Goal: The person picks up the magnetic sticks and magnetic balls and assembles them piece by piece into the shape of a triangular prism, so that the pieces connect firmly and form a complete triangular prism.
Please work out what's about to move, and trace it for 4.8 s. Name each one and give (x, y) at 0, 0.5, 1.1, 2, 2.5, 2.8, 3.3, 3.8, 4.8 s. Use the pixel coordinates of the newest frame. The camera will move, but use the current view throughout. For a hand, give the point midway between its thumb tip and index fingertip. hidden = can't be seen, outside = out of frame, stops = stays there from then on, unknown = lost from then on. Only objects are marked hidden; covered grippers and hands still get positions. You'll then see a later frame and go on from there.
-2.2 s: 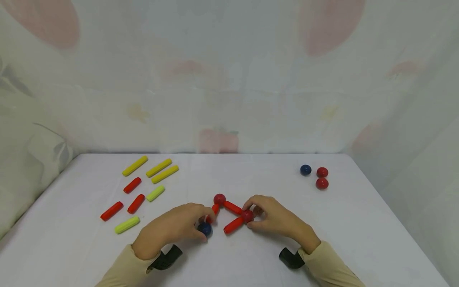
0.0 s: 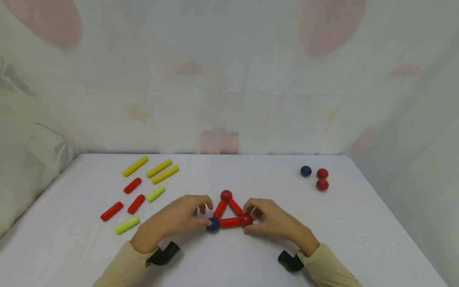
lime green magnetic stick: (156, 194) (156, 194) (156, 194) (161, 196) (174, 194) (182, 195) (191, 201) (204, 210) (210, 215)
left hand: (205, 220) (184, 200) (164, 193) (160, 200) (172, 197) (179, 198) (190, 204) (201, 214) (209, 219)

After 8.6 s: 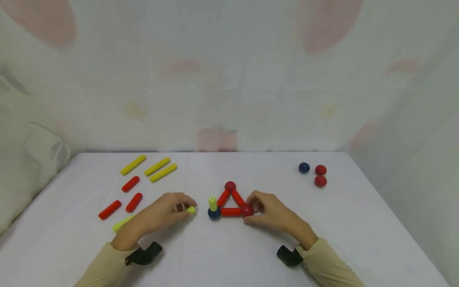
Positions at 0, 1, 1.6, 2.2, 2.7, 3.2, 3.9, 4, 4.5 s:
triangle of red magnetic sticks and balls: (231, 205) (231, 205) (231, 205) (232, 202) (232, 192) (231, 189) (235, 203) (235, 203) (231, 204)
lime green magnetic stick: (189, 210) (200, 196) (216, 198) (238, 205) (245, 204) stops
left hand: (188, 212) (198, 196) (214, 197) (236, 203) (243, 204) (245, 201) (243, 199) (240, 198) (219, 192)

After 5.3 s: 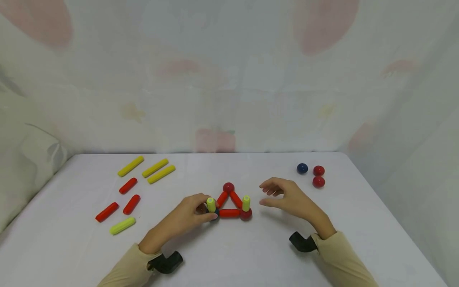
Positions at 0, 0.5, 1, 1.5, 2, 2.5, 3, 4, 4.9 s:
red magnetic ball: (318, 182) (318, 182) (318, 182) (318, 181) (315, 184) (309, 180) (296, 176) (269, 181) (244, 183)
right hand: (256, 196) (282, 181) (300, 177) (307, 182) (306, 185) (299, 180) (290, 177) (262, 183) (237, 185)

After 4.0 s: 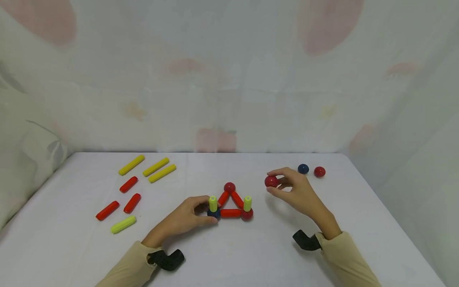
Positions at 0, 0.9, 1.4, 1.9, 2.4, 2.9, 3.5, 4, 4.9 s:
red magnetic ball: (271, 182) (247, 183) (231, 185) (219, 189) (214, 193) stops
right hand: (264, 183) (239, 185) (225, 187) (213, 193) (207, 197) (212, 194) (231, 179) (252, 167) (283, 162)

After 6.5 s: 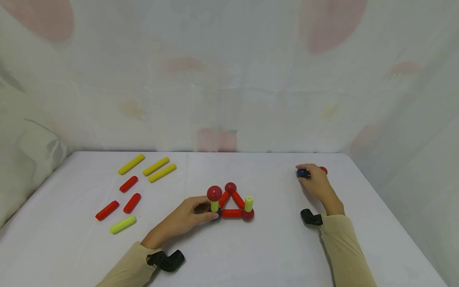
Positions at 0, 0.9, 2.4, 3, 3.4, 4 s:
blue magnetic ball: (303, 173) (289, 172) (258, 185) (251, 192) stops
right hand: (295, 173) (283, 172) (251, 187) (244, 194) (244, 197) (243, 215)

